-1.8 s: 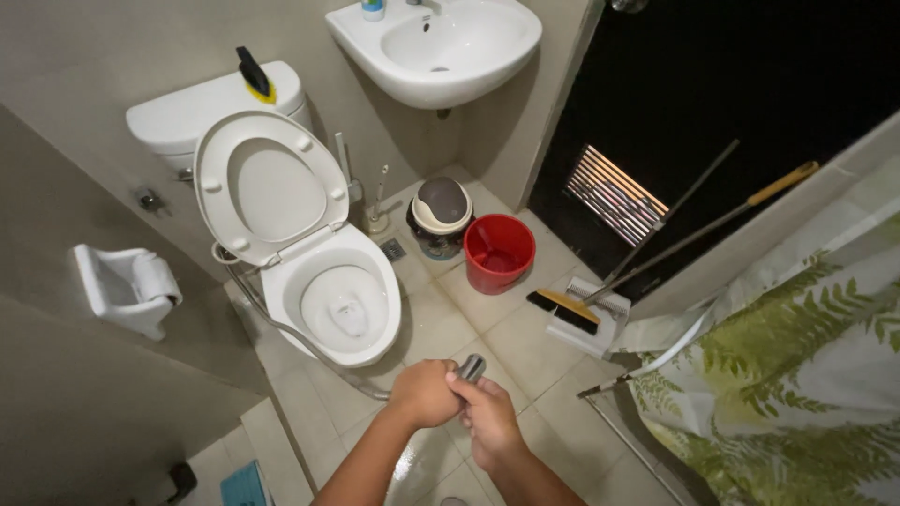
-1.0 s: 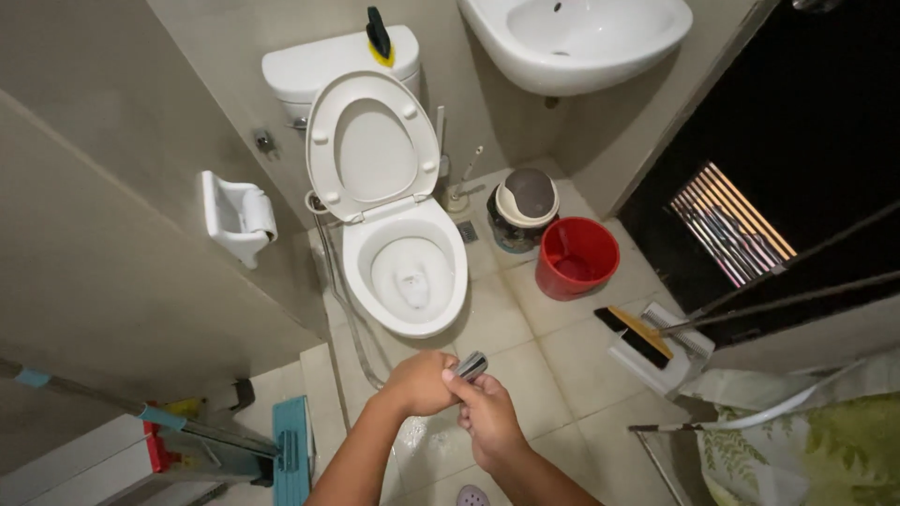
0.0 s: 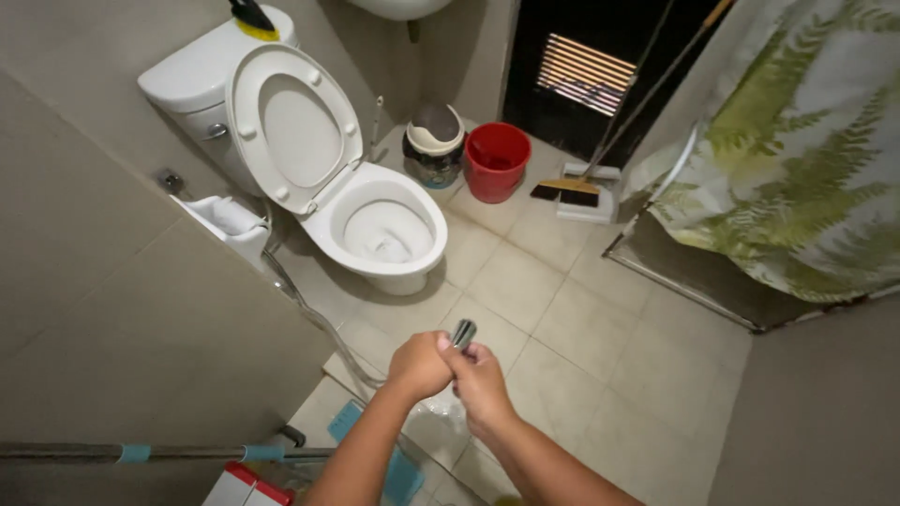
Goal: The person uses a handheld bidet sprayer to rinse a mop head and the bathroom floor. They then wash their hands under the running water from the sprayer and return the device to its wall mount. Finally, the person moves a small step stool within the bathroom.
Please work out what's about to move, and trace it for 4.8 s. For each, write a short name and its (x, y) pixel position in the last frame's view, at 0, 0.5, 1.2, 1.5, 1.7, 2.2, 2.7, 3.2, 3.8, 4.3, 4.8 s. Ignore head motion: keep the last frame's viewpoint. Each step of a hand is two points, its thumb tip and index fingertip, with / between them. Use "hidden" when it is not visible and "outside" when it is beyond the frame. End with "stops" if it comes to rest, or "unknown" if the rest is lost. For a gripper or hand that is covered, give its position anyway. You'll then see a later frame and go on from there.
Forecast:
chrome handheld bidet sprayer: (461, 339) (507, 407) (487, 423) (468, 412) (465, 395) (478, 348) (470, 360) (458, 366) (438, 361) hidden hidden
left hand: (457, 353)/(448, 356) (499, 427)/(482, 421) (475, 437)/(476, 417) (452, 417)/(460, 413) (455, 399)/(455, 396) (475, 355)/(472, 350) (476, 374)/(469, 360) (464, 381)/(455, 367) (446, 370)/(449, 361) (462, 386)/(459, 377) (460, 395)/(456, 383)
right hand: (443, 338)/(445, 354) (491, 404)/(487, 421) (477, 417)/(469, 432) (461, 400)/(451, 416) (454, 385)/(442, 389) (463, 352)/(495, 352) (444, 370)/(486, 353) (434, 369)/(484, 365) (416, 371)/(448, 357) (396, 389)/(452, 377) (402, 392)/(452, 379)

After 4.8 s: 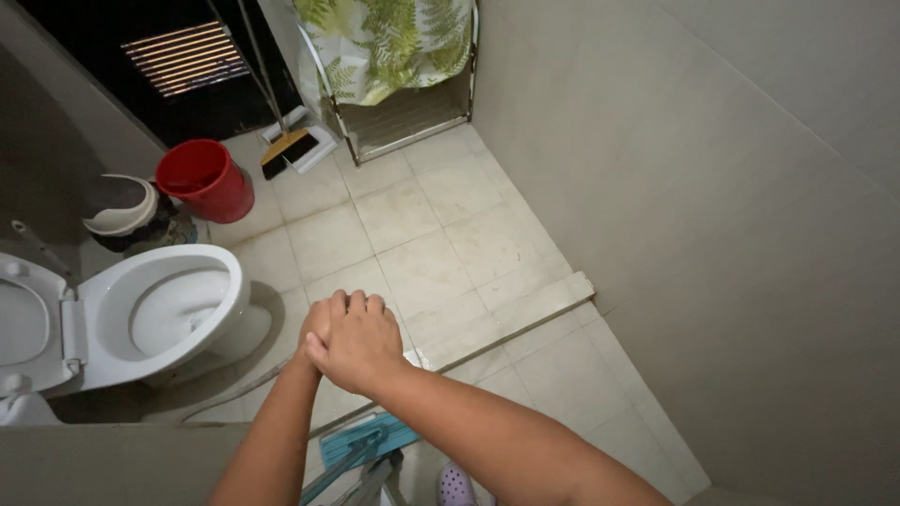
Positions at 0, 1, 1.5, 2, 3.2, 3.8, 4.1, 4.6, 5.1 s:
left hand: (366, 314)/(356, 314) (360, 310)/(347, 317) (374, 314)/(359, 318) (392, 323)/(373, 331) (383, 320)/(368, 331) (387, 311)/(369, 319) (380, 306)/(366, 313) stops
right hand: (312, 341)/(341, 295) (315, 343)/(341, 301) (351, 312)/(382, 298) (349, 324)/(366, 317) (340, 331)/(359, 315) (341, 326)/(361, 310) (333, 328)/(356, 308) (336, 326)/(362, 308) (323, 334)/(343, 315)

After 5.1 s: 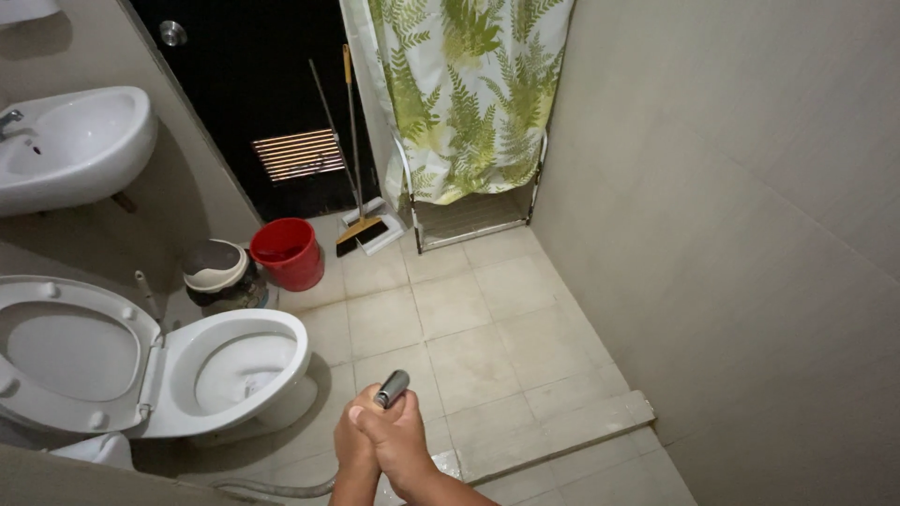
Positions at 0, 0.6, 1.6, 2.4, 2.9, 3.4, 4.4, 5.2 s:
chrome handheld bidet sprayer: (390, 389) (393, 380) (398, 382) (411, 381) (422, 386) (417, 386) (396, 390) (374, 399)
left hand: (413, 387)/(402, 398) (406, 381)/(394, 391) (409, 390)/(392, 397) (418, 394)/(402, 397) (429, 401)/(414, 399) (421, 398)/(410, 399) (397, 396)/(391, 403) (376, 405)/(374, 412)
right hand: (359, 410)/(378, 394) (360, 399)/(381, 382) (364, 391)/(384, 385) (378, 374)/(400, 382) (389, 379)/(413, 387) (383, 384)/(401, 385) (364, 403)/(373, 402) (346, 421)/(358, 411)

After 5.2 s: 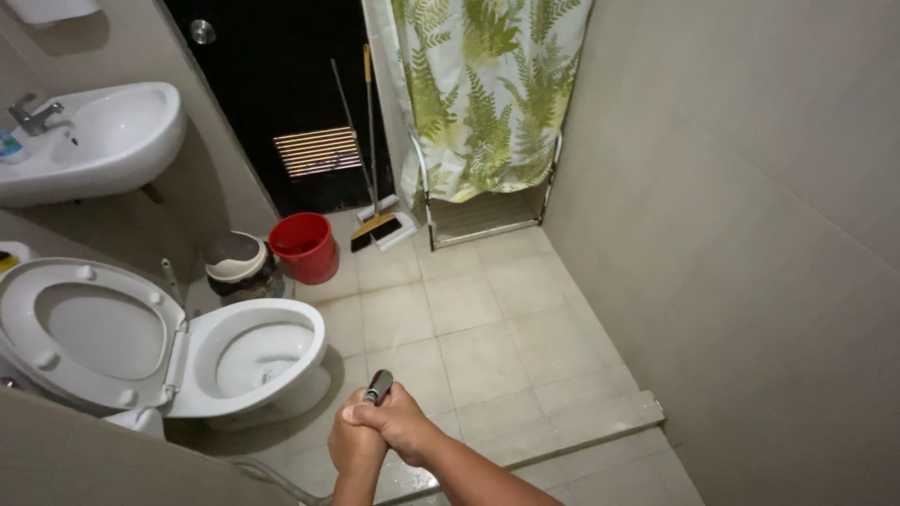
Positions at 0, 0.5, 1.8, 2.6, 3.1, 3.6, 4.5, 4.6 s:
chrome handheld bidet sprayer: (377, 389) (365, 393) (354, 384) (348, 386) (347, 387) (342, 386) (355, 377) (360, 375)
left hand: (379, 395)/(376, 402) (372, 400)/(366, 413) (368, 388)/(357, 400) (360, 392)/(353, 403) (358, 392)/(351, 402) (353, 393)/(347, 405) (362, 385)/(357, 393) (366, 383)/(360, 392)
right hand: (349, 410)/(361, 400) (339, 416)/(350, 401) (328, 411)/(342, 387) (321, 411)/(335, 389) (321, 411)/(332, 388) (315, 412)/(330, 392) (331, 398)/(342, 382) (336, 396)/(348, 381)

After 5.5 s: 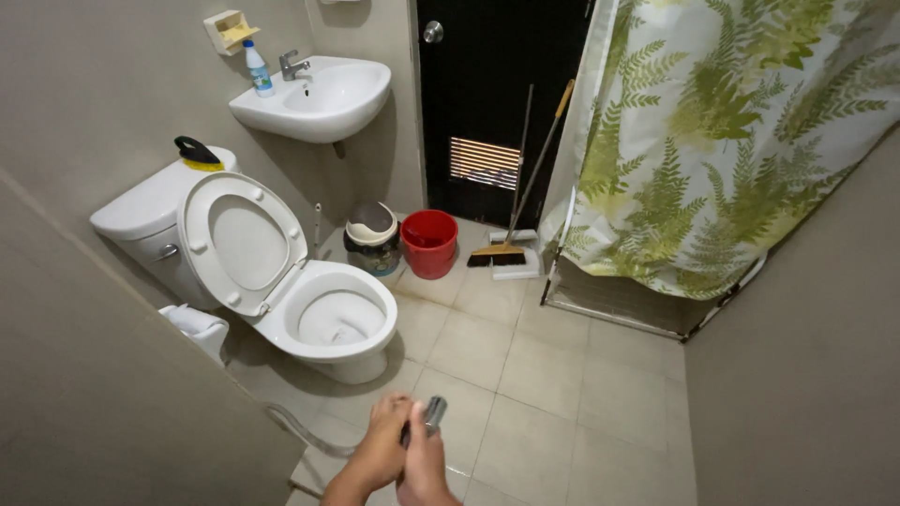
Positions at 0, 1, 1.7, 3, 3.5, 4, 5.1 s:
chrome handheld bidet sprayer: (430, 416) (411, 447) (396, 444) (403, 461) (426, 450) (427, 454) (422, 430)
left hand: (418, 433)/(417, 398) (398, 462)/(406, 437) (386, 455)/(391, 446) (397, 461)/(388, 468) (404, 444)/(402, 458) (406, 443)/(400, 459) (401, 434)/(399, 447)
right hand: (421, 407)/(399, 407) (426, 427)/(400, 430) (393, 448)/(412, 436) (383, 455)/(399, 447) (384, 445)/(402, 430) (385, 444)/(404, 429) (385, 437)/(394, 421)

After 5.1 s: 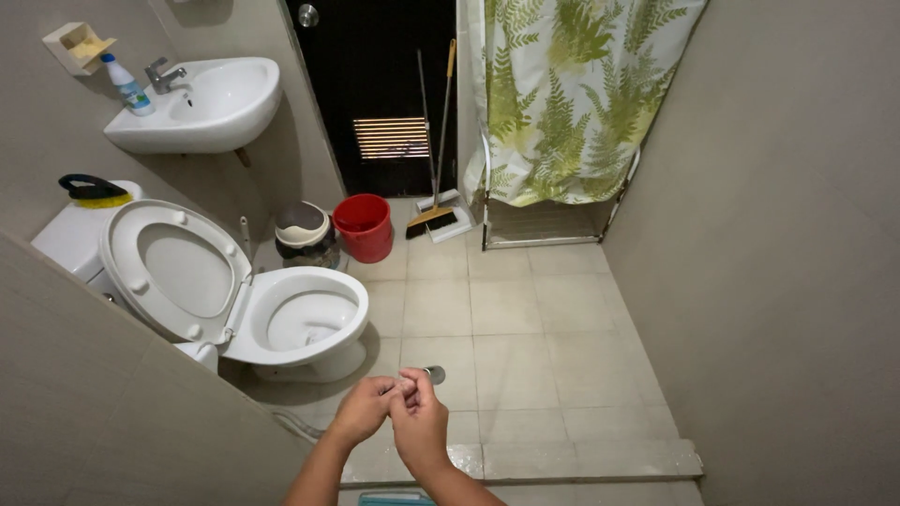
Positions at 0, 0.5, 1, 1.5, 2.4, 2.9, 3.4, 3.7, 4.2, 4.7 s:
chrome handheld bidet sprayer: (426, 375) (403, 380) (405, 367) (401, 360) (399, 365) (389, 372) (384, 365) (394, 345) (382, 397) (384, 393)
left hand: (407, 386)/(407, 399) (400, 389)/(396, 393) (395, 382)/(391, 390) (393, 380)/(391, 376) (412, 368)/(393, 392) (387, 392)/(385, 388) (399, 388)/(381, 372) (406, 393)/(374, 384) (392, 421)/(364, 413) (371, 412)/(343, 394)
right hand: (396, 391)/(399, 375) (395, 390)/(392, 380) (388, 383)/(383, 378) (392, 378)/(387, 373) (420, 386)/(411, 353) (380, 373)/(386, 388) (375, 371)/(378, 380) (379, 344)/(383, 350) (367, 382)/(373, 388) (369, 399)/(375, 414)

